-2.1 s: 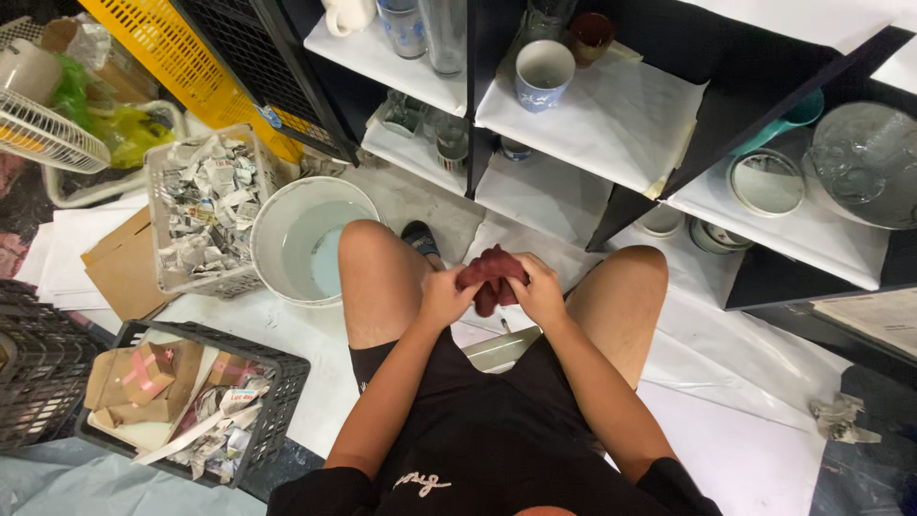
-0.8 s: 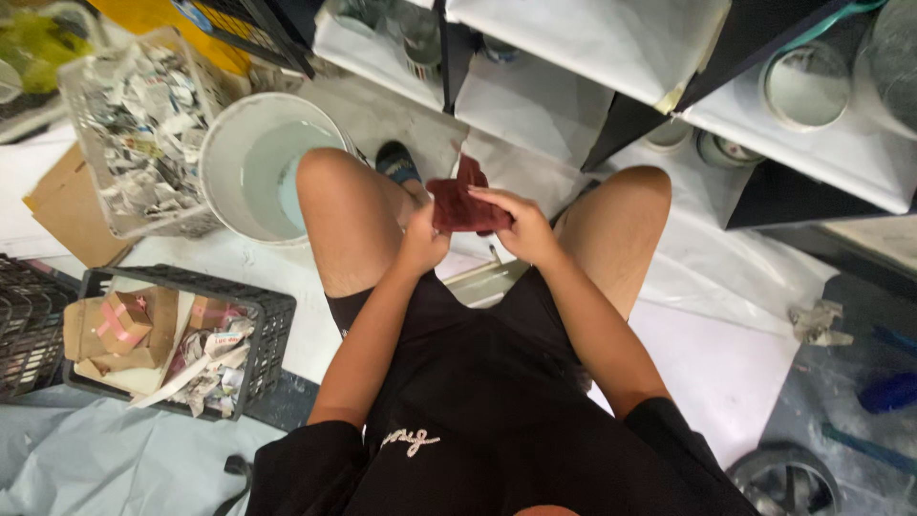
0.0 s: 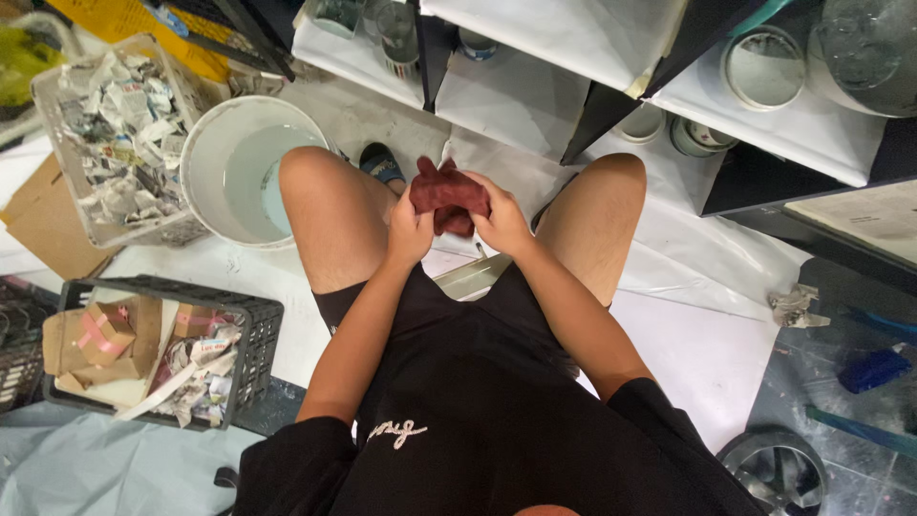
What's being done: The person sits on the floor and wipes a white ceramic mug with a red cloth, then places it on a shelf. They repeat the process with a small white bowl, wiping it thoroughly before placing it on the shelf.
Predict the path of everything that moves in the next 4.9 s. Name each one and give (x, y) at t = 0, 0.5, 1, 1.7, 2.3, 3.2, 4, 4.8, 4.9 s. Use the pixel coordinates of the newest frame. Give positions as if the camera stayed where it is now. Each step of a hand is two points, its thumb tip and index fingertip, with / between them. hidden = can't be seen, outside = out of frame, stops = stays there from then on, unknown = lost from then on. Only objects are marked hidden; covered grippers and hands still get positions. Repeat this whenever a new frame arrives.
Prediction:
dark red cloth: (449, 195) (452, 200) (447, 187) (443, 174) (451, 194) (460, 191) (458, 190) (444, 195) (450, 198)
left hand: (433, 200)/(431, 181) (442, 208)/(431, 196) (420, 186)/(410, 181) (436, 195)/(417, 189) (440, 198)/(424, 190) (442, 204)/(435, 183) (444, 207)/(441, 177) (429, 190)/(426, 182) (439, 200)/(434, 185)
right hand: (472, 204)/(463, 172) (462, 206)/(469, 191) (492, 177)/(500, 170) (461, 194)/(475, 145) (465, 194)/(470, 189) (461, 204)/(468, 194) (472, 206)/(468, 188) (477, 187)/(486, 179) (483, 183)/(491, 175)

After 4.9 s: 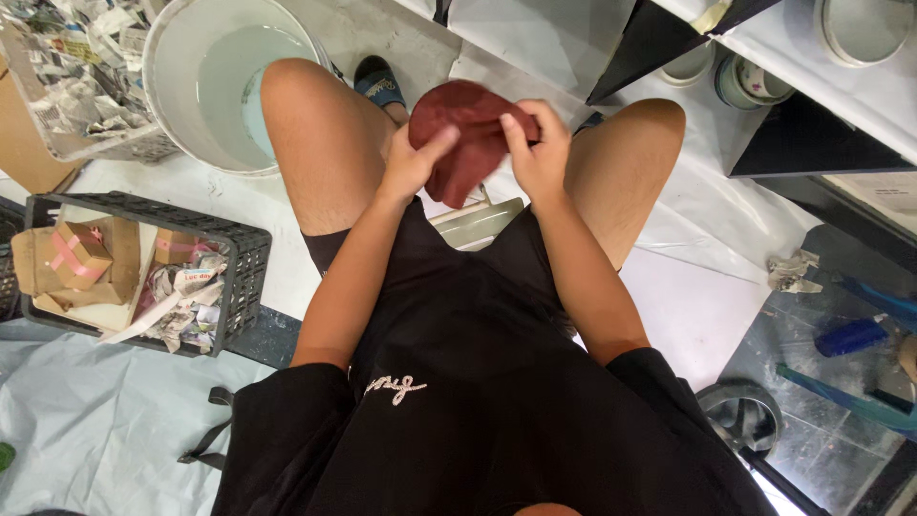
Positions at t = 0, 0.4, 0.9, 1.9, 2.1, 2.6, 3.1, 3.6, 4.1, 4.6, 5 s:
dark red cloth: (463, 133) (443, 109) (462, 128) (460, 144) (473, 133) (480, 144) (484, 125) (473, 130) stops
left hand: (450, 134)/(444, 116) (450, 131)/(435, 104) (440, 115)/(442, 119) (449, 145)/(451, 131) (454, 146)/(452, 121) (461, 141)/(452, 142) (463, 145)/(457, 131) (463, 151)/(460, 146) stops
right hand: (503, 118)/(514, 109) (516, 122)/(554, 75) (473, 146)/(480, 115) (478, 161)/(465, 123) (494, 154)/(486, 122) (497, 137)/(501, 138) (498, 133)/(499, 120) (490, 145)/(499, 115) (491, 143)/(509, 132) stops

